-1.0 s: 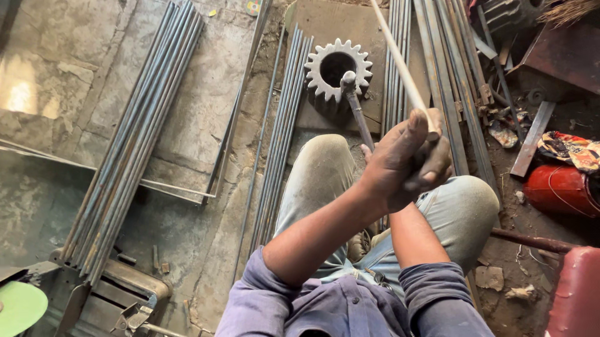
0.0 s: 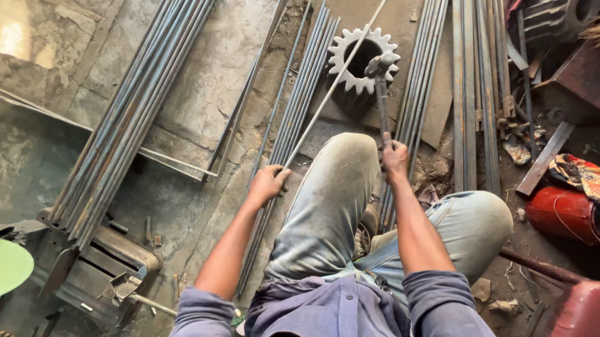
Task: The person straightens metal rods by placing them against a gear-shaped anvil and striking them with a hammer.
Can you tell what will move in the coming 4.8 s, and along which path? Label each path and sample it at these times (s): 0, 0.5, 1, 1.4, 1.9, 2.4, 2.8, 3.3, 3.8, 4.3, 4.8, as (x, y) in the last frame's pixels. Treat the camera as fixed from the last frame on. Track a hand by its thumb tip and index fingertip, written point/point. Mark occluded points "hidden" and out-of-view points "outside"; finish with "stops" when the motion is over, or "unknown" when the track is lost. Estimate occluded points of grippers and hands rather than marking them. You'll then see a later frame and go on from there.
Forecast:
ball-peen hammer: (382, 101) (381, 63) (379, 62) (380, 92) (381, 102) (381, 106) (377, 104) stops
long thin metal rod: (337, 81) (336, 81) (322, 98) (328, 84) (355, 87) (398, 96) (405, 91) (431, 82) (444, 84) (436, 83) (448, 68)
left hand: (289, 171)/(288, 176) (274, 163)/(270, 163) (251, 202)/(247, 200) (261, 200)/(253, 196) (322, 165)/(335, 168) (372, 191)/(402, 163) (388, 189)/(413, 160) (425, 155)/(444, 162) (445, 188)/(468, 157) (434, 180)/(455, 154) (449, 153)/(468, 119)
right hand: (385, 132)/(380, 150) (387, 92)/(384, 105) (385, 93)/(386, 104) (383, 125)/(387, 137) (384, 132)/(387, 145) (382, 134)/(383, 145) (381, 137)/(381, 143) (377, 142)/(381, 141) (378, 143)/(387, 139) (378, 144)/(387, 145) (377, 146)/(386, 152)

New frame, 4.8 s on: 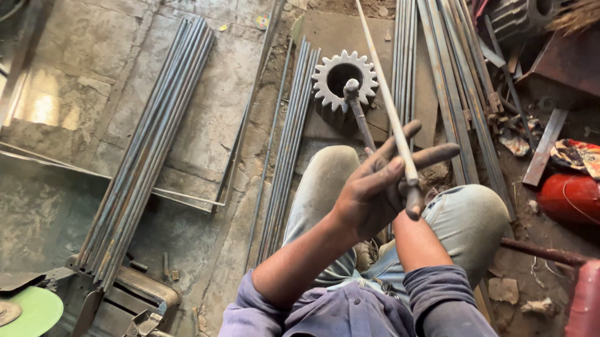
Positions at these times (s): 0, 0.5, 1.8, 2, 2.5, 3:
ball-peen hammer: (361, 120) (358, 123) (377, 89) (366, 87) (365, 131) (367, 133)
long thin metal rod: (384, 89) (386, 83) (314, 132) (307, 151) (298, 143) (280, 168)
left hand: (396, 159)/(416, 129) (398, 129)/(424, 150) (270, 230)/(270, 232) (261, 255)/(260, 255) (261, 254)/(260, 257) (262, 251)/(255, 248)
right hand: (366, 163)/(376, 166) (366, 162)/(379, 168) (385, 126)/(380, 145) (372, 117)/(370, 132) (362, 159)/(366, 174) (365, 160)/(372, 176)

